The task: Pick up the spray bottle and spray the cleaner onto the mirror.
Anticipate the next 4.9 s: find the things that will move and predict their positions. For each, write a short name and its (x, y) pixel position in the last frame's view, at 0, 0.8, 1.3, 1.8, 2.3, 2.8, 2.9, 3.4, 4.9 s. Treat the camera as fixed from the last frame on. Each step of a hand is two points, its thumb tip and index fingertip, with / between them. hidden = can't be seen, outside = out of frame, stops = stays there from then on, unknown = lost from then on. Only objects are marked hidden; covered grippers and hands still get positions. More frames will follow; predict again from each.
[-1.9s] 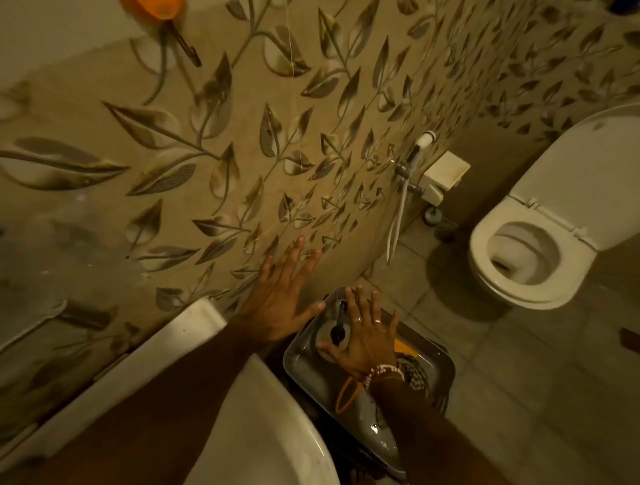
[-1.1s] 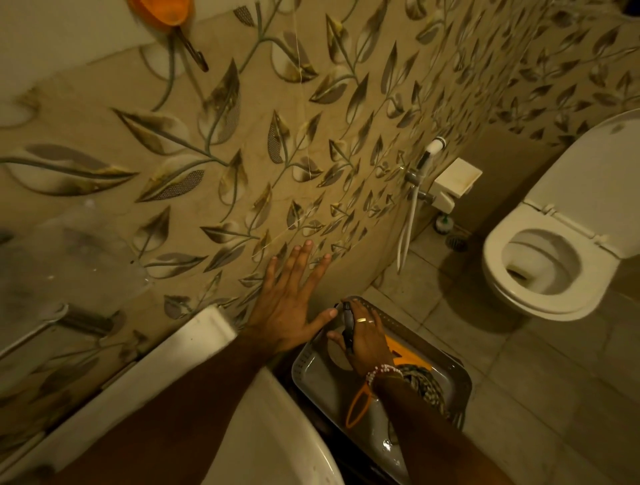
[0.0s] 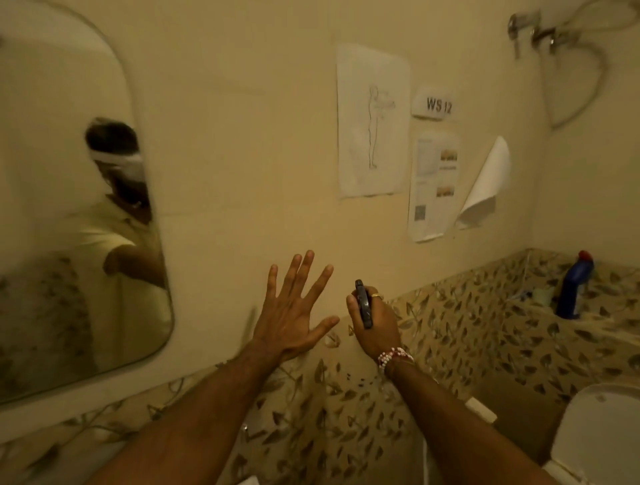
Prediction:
white spray bottle with black nozzle: (358, 348) (137, 224) (18, 221) outside outside (84, 345) (59, 363) outside (71, 435)
left hand: (336, 314)/(324, 264) (33, 203)/outside outside outside outside outside outside outside outside
right hand: (348, 295)/(352, 298) (112, 104)/(117, 137) outside outside outside (69, 225)/(83, 247) (41, 243)/(54, 262) outside (88, 298)/(98, 322)

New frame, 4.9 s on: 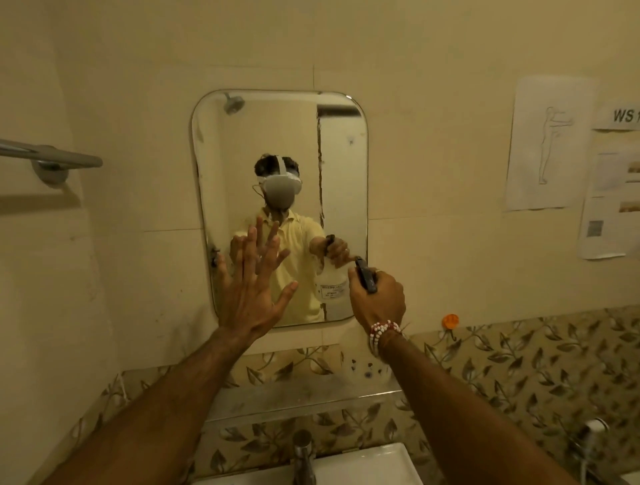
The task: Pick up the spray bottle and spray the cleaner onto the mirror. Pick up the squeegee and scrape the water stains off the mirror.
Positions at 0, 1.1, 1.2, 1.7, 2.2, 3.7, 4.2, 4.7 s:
white spray bottle with black nozzle: (362, 337) (377, 359) (411, 369) (511, 399) (507, 476) outside stops
orange squeegee: hidden hidden outside outside outside hidden hidden (603, 403)
left hand: (293, 281)/(271, 238) (347, 310)/(332, 267) (374, 319)/(359, 276) (491, 366)/(476, 323) (489, 458)/(478, 416) outside/(505, 473) outside/(517, 451) (550, 366)/(540, 329)
right hand: (350, 265)/(353, 281) (382, 296)/(384, 310) (411, 303)/(413, 317) (498, 349)/(517, 356) (492, 458)/(520, 450) unknown

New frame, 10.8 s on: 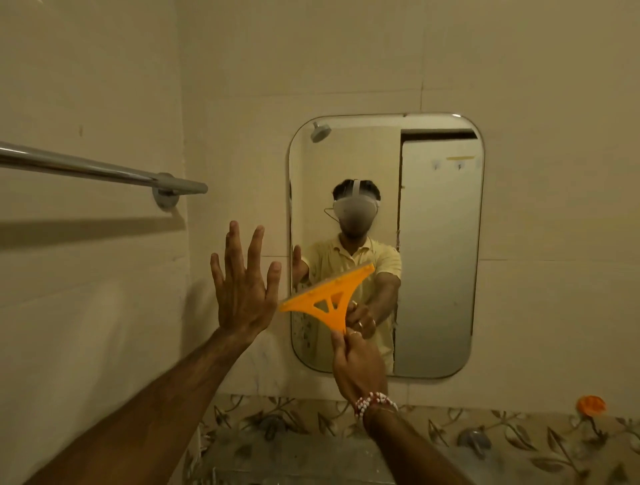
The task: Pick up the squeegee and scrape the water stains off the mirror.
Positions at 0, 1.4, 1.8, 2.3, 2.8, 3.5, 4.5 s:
orange squeegee: (333, 308) (444, 298) (365, 288) (334, 319) (322, 336) (463, 360) (457, 360)
left hand: (274, 261)/(257, 229) (324, 266)/(306, 232) (295, 252)/(280, 223) (261, 270)/(248, 241) (303, 279)/(293, 252) (312, 285)/(300, 253) (363, 281)/(360, 246)
right hand: (336, 330)/(334, 349) (446, 320)/(436, 345) (370, 309)/(364, 331) (338, 348)/(339, 365) (336, 348)/(360, 362) (482, 371)/(509, 385) (467, 376)/(475, 406)

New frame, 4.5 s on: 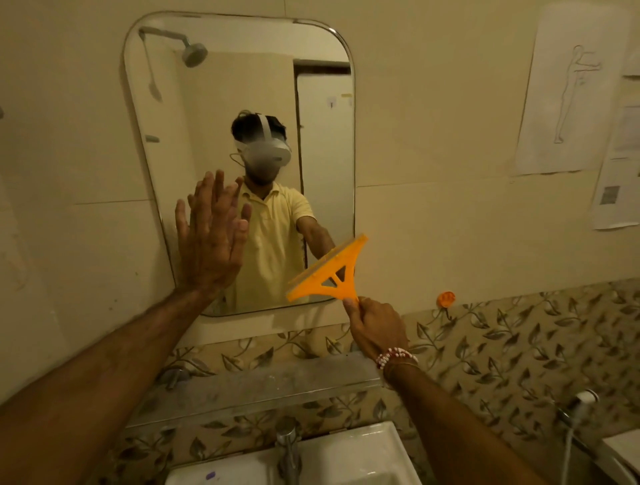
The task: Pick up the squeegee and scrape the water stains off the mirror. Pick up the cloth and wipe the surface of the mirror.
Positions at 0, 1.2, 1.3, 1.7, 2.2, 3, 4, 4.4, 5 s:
orange squeegee: (340, 281) (198, 289) (205, 291) (308, 306) (374, 288) (514, 336) outside outside outside
left hand: (240, 217)/(231, 179) (153, 249)/(136, 214) (155, 254)/(139, 218) (252, 265)/(234, 228) (296, 269)/(281, 233) (461, 333)/(453, 293) outside outside outside
right hand: (348, 293)/(355, 317) (216, 298)/(237, 314) (219, 302)/(243, 315) (320, 322)/(340, 331) (384, 305)/(389, 317) (516, 361)/(502, 368) outside outside outside

